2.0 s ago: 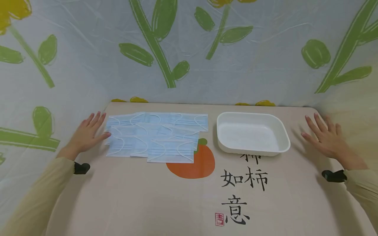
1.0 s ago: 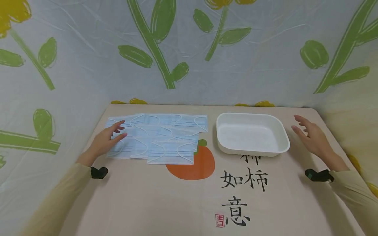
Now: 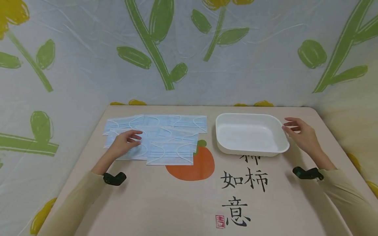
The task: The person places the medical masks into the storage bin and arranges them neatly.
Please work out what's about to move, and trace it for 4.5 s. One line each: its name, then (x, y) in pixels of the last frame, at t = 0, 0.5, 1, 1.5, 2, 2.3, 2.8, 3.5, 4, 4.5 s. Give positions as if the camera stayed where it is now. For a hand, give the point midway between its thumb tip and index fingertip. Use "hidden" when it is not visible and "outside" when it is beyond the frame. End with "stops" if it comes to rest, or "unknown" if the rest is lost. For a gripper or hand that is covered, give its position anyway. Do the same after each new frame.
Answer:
left hand: (147, 138) (150, 141) (155, 141) (155, 141) (156, 143) (157, 143) (158, 144) (158, 145) (159, 144) (158, 140)

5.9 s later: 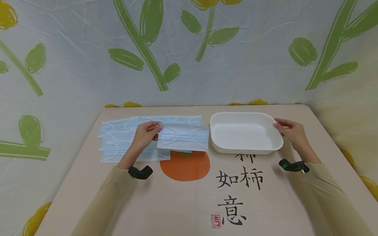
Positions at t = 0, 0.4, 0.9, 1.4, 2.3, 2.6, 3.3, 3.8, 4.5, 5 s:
light blue medical mask: (183, 138) (193, 131) (208, 123) (223, 117) (241, 122) (244, 124) (246, 129) stops
left hand: (169, 126) (177, 119) (191, 112) (206, 108) (225, 111) (229, 112) (234, 116) (237, 117) stops

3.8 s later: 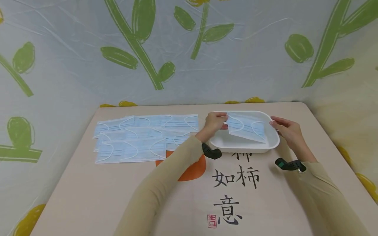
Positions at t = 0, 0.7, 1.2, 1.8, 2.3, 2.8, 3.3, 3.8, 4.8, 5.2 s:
light blue medical mask: (246, 128) (246, 130) (244, 130) (246, 130) (245, 130) (246, 133) (242, 136) stops
left hand: (233, 115) (235, 116) (235, 118) (235, 118) (233, 119) (233, 122) (227, 118) (227, 115) (200, 111) (191, 114)

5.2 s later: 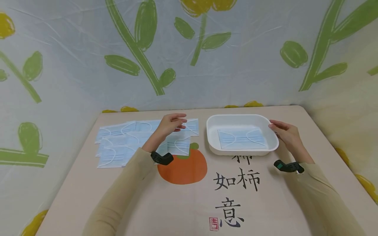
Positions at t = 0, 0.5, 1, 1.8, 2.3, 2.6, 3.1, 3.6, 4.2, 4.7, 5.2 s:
left hand: (191, 118) (180, 120) (167, 122) (152, 124) (142, 128) (137, 131) (130, 138) (128, 142) (131, 145) stops

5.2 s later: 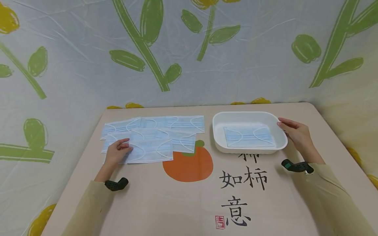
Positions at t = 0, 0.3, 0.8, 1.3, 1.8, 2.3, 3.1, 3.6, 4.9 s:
light blue medical mask: (151, 151) (150, 151) (152, 152) (153, 151) (154, 149) (152, 146) (156, 142) (164, 140) (198, 132)
left hand: (136, 143) (135, 142) (138, 143) (138, 145) (138, 142) (136, 138) (139, 133) (148, 131) (182, 121)

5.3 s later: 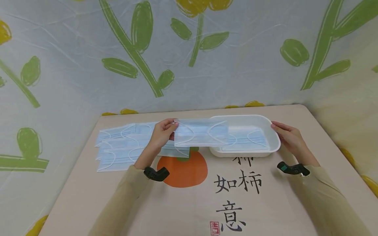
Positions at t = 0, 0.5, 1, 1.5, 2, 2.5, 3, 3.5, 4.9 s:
light blue medical mask: (201, 132) (210, 130) (218, 126) (222, 123) (228, 125) (236, 127) (241, 129) (244, 130) (246, 133)
left hand: (185, 122) (193, 120) (200, 117) (206, 114) (214, 114) (221, 116) (227, 118) (231, 119) (234, 123)

